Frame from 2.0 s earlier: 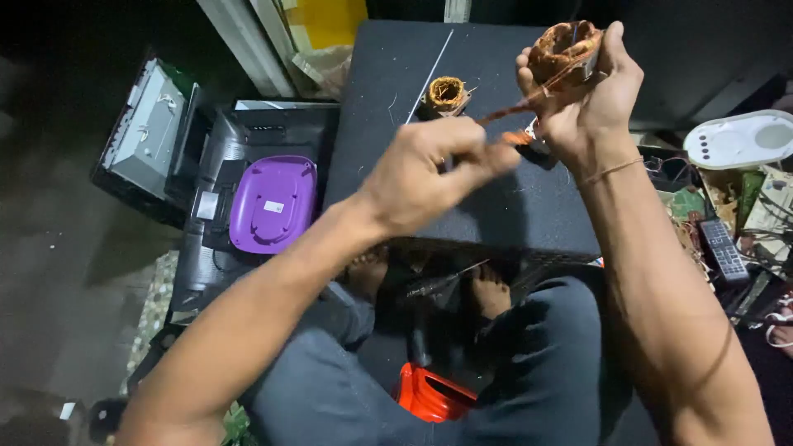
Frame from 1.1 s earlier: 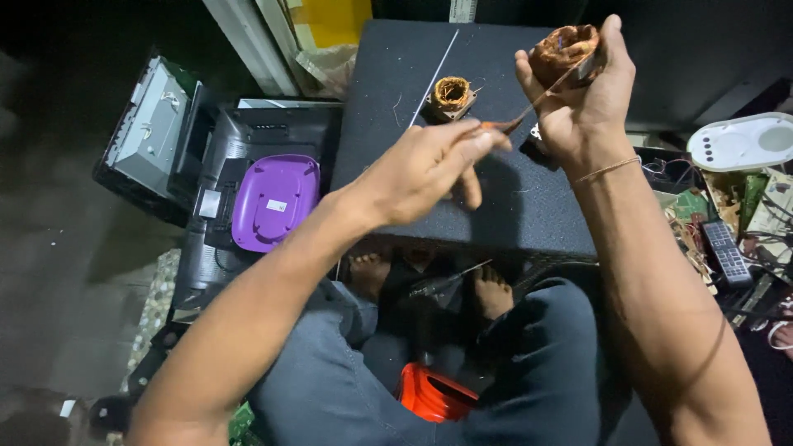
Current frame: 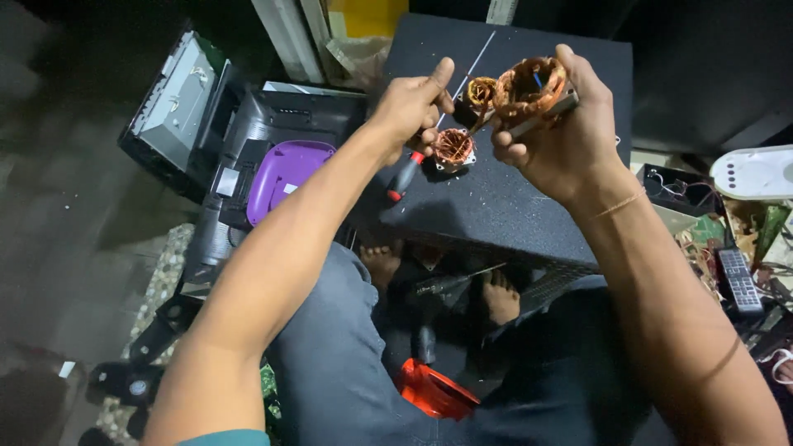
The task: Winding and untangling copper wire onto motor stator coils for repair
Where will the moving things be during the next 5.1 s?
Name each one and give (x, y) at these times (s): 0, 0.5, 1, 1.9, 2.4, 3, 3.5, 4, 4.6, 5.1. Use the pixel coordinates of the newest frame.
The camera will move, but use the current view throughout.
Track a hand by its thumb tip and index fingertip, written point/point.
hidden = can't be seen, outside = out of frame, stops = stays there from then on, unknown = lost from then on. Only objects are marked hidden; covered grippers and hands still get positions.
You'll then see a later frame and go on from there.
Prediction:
large copper-wound motor stator: (535, 95) (497, 122) (481, 153) (505, 99) (585, 74) (587, 72) (554, 67) (543, 76) (508, 125) (480, 173)
loop of copper wire: (468, 121) hidden hidden (542, 108) (578, 125) (524, 82) (520, 95) (480, 135) (439, 70) (410, 93)
left hand: (452, 61)/(445, 108) (447, 56)/(448, 98) (472, 49)/(477, 101) (566, 139)/(510, 181) (574, 180)/(520, 165) (498, 89)/(475, 40) (494, 48)/(520, 44) (479, 81)/(489, 81) (469, 49)/(480, 69) (384, 24)/(398, 35)
right hand: (558, 48)/(501, 91) (516, 83)/(479, 110) (463, 189)/(469, 133) (497, 102)/(492, 96) (552, 102)/(589, 48) (535, 85)/(602, 54) (505, 77)/(566, 44) (495, 93)/(541, 48) (486, 165)/(493, 106) (485, 198)/(452, 156)

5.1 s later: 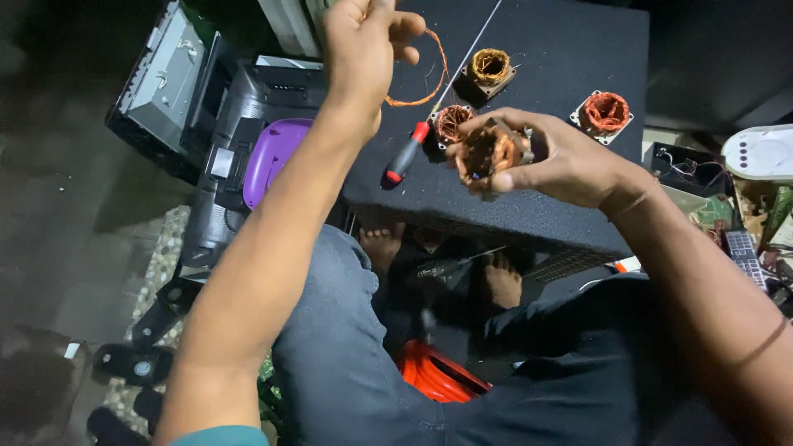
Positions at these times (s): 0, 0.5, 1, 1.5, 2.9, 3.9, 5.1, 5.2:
large copper-wound motor stator: (492, 156) (590, 73) (667, 41) (662, 58) (642, 82) (512, 151) (576, 71) (572, 67)
loop of copper wire: (415, 68) (387, 78) (418, 94) (430, 109) (427, 89) (461, 55) (552, 122) (558, 121)
left hand: outside/(402, 3) (353, 28)/(376, 26) (404, 36)/(423, 54) (441, 62)/(445, 85) (446, 86)/(431, 111) (491, 55)/(459, 78) (579, 154)/(541, 171) (585, 148)/(544, 170)
right hand: (498, 184)/(461, 138) (585, 104)/(591, 37) (717, 14)/(702, 13) (724, 22)/(672, 21) (689, 31)/(591, 79) (485, 187)/(513, 129) (520, 103)/(587, 49) (522, 93)/(587, 43)

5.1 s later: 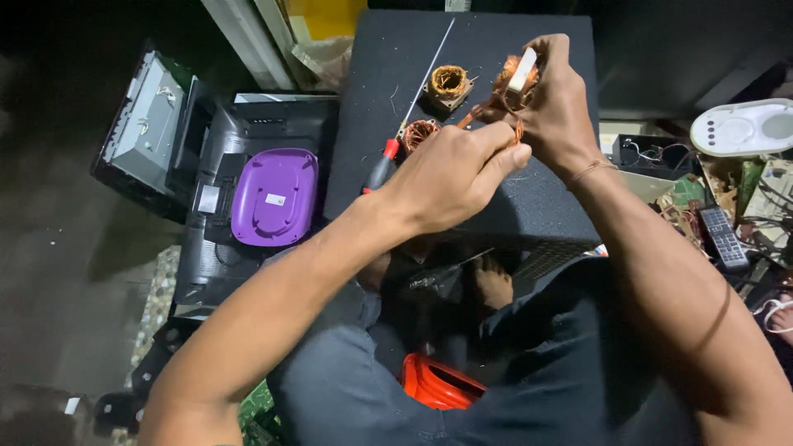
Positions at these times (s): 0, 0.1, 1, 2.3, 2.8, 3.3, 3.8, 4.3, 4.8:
large copper-wound motor stator: (519, 78) (515, 75) (494, 79) (480, 59) (478, 60) (468, 75) (464, 75) (417, 124) (412, 158)
loop of copper wire: (496, 126) (500, 124) (448, 124) (406, 92) (419, 87) (411, 76) (397, 92) (388, 101) (375, 121)
left hand: (523, 152)/(494, 171) (527, 146)/(496, 170) (446, 133)/(458, 159) (440, 125)/(437, 154) (472, 115)/(448, 146) (434, 51)/(435, 121) (423, 46)/(430, 97) (363, 51)/(390, 69) (378, 41)/(412, 69)
right hand: (475, 112)/(525, 58) (475, 103)/(524, 53) (465, 112)/(484, 61) (501, 57)/(473, 56) (486, 34)/(475, 54) (474, 41)/(459, 63) (468, 68)/(464, 78) (418, 130)/(408, 115) (410, 202)/(398, 158)

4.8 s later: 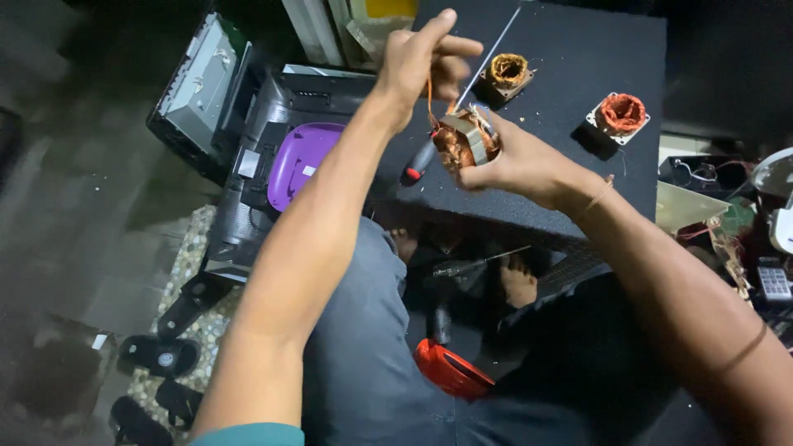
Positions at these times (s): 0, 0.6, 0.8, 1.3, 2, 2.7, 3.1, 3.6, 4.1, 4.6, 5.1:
large copper-wound motor stator: (466, 140) (450, 157) (464, 154) (533, 79) (581, 67) (558, 48) (566, 45) (550, 49) (536, 62) (517, 77) (466, 131)
loop of copper wire: (432, 99) (442, 110) (428, 125) (467, 122) (529, 118) (519, 87) (514, 98) (466, 68) (436, 56) (435, 60) (418, 83)
left hand: (450, 16)/(477, 50) (442, 21)/(464, 65) (432, 17)/(446, 50) (533, 94)/(547, 142) (538, 123)/(543, 173) (548, 91)/(545, 109) (508, 43)/(524, 116) (426, 18)/(463, 76) (399, 5)/(418, 26) (410, 1)/(441, 35) (419, 13)/(464, 25)
right hand: (457, 184)/(450, 140) (437, 192)/(455, 148) (460, 185)/(468, 141) (519, 85)/(546, 69) (535, 93)/(546, 79) (588, 20)/(571, 26) (571, 34)/(562, 26) (560, 45)/(533, 21) (550, 53)/(552, 45) (532, 68)/(519, 54) (467, 158)/(456, 114)

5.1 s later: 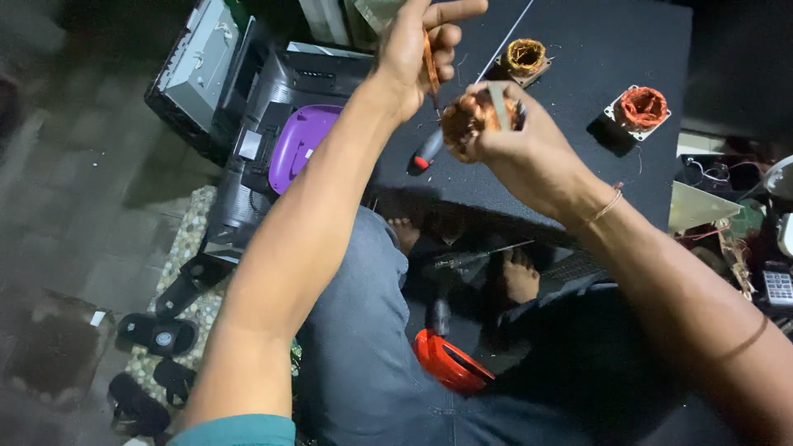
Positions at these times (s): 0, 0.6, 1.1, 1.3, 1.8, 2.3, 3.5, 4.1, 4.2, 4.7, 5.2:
large copper-wound motor stator: (481, 121) (452, 157) (485, 132) (520, 102) (578, 55) (577, 65) (602, 36) (609, 32) (612, 32) (593, 36) (568, 38)
loop of copper wire: (430, 67) hidden hidden hidden hidden (512, 97) (550, 99) (551, 82) (561, 85) (589, 120) (569, 129)
left hand: outside/(482, 6) (475, 8)/(500, 75) (478, 7)/(516, 52) (507, 26)/(535, 80) (562, 87)/(568, 143) (492, 35)/(511, 66) (569, 136)/(527, 176) (564, 113)/(538, 167) (574, 127)/(541, 176) (628, 155)/(611, 211) (611, 177)/(596, 213)
right hand: (481, 150)/(471, 103) (436, 184)/(444, 147) (465, 155)/(479, 120) (464, 133)/(496, 66) (537, 77)/(586, 42) (544, 97)/(568, 32) (586, 50)/(588, 44) (657, 12)/(615, 3) outside/(605, 11) outside/(610, 14) outside/(577, 15)

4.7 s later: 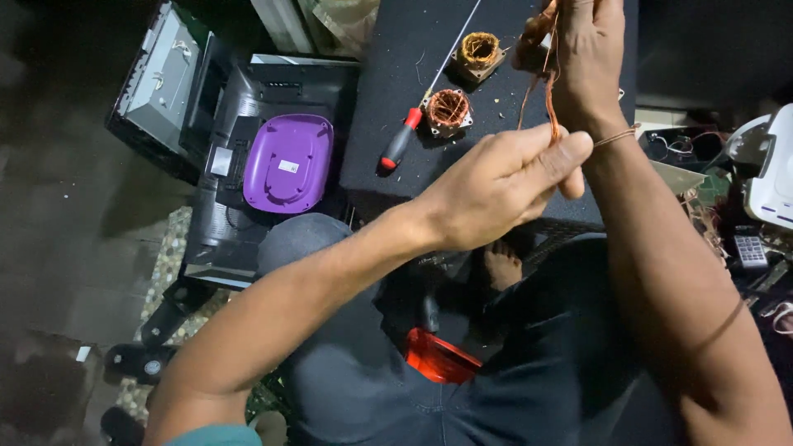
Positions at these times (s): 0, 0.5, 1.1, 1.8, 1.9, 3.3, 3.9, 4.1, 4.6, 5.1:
large copper-wound motor stator: (543, 27) (519, 31) (579, 25) (564, 36) (559, 33) (524, 52) (530, 84) (524, 95) (546, 76) (587, 58)
loop of copper wire: (540, 111) (525, 122) (524, 123) (484, 109) (484, 107) (444, 120) (460, 119) (461, 120) (460, 126) (533, 125)
left hand: (579, 143)/(572, 198) (568, 165)/(561, 201) (535, 163)/(540, 178) (487, 130)/(492, 158) (492, 128)/(494, 159) (446, 78)/(451, 108) (469, 78)/(460, 101) (471, 77)/(460, 97) (464, 89)/(451, 117) (542, 143)/(520, 161)
right hand: outside/(557, 5) outside/(526, 9) outside/(575, 8) (601, 1)/(564, 6) (579, 12)/(563, 15) (556, 3)/(523, 26) (547, 42)/(523, 56) (525, 56)/(518, 63) (559, 35)/(535, 44) (612, 17)/(594, 31)

